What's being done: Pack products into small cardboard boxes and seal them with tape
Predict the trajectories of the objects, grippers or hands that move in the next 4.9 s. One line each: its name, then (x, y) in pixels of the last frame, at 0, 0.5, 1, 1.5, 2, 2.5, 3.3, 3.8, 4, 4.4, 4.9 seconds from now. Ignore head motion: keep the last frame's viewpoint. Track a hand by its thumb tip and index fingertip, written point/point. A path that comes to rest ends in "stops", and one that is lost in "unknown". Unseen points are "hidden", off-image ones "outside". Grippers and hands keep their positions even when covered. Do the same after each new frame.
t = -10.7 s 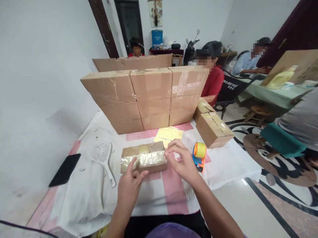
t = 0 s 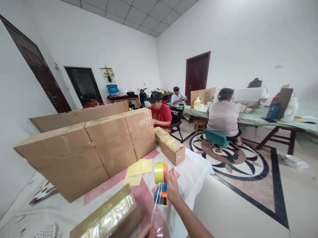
orange and blue tape dispenser: (161, 183) (164, 176) (167, 170) (159, 175) stops
small cardboard box: (107, 217) (107, 217) (107, 217) (107, 217) (107, 217) (105, 217) (104, 216) (104, 219) (104, 218) (101, 220) (104, 228)

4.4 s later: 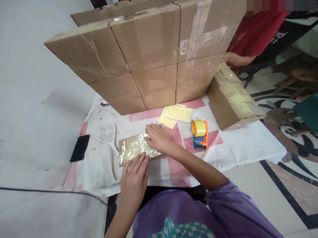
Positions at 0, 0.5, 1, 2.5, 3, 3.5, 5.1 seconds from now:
small cardboard box: (139, 148) (141, 153) (178, 147) hidden (252, 118) stops
small cardboard box: hidden hidden hidden hidden hidden (110, 79) (132, 137)
left hand: (147, 166)/(151, 156) (126, 163)/(115, 155) (162, 139)/(163, 130) (93, 146)/(94, 143) unknown
right hand: (145, 137)/(147, 133) (166, 156)/(166, 133) (194, 182)/(227, 150) unknown

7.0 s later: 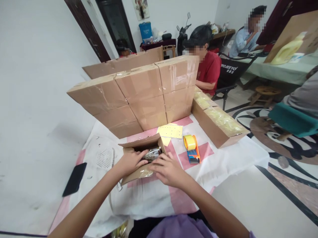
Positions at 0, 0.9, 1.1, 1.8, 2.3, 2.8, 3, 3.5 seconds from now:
small cardboard box: (143, 157) (142, 161) (145, 152) (150, 158) (153, 164) (156, 159) (153, 157) (152, 158)
Super Meal snack pouches: (152, 155) (150, 159) (158, 154) (158, 156) (154, 167) (154, 156) stops
left hand: (147, 159)/(148, 151) (165, 143)/(161, 145) (166, 146)/(163, 144) (171, 153)/(169, 150) (174, 151)/(172, 150) (121, 178)/(120, 166) (125, 197)/(120, 179) (136, 164)/(130, 152)
right hand: (156, 171)/(149, 168) (158, 169)/(153, 165) (158, 165)/(157, 164) (163, 168)/(161, 169) (168, 172)/(164, 171) (175, 165)/(174, 152) (175, 162)/(172, 153) (174, 157)/(171, 151)

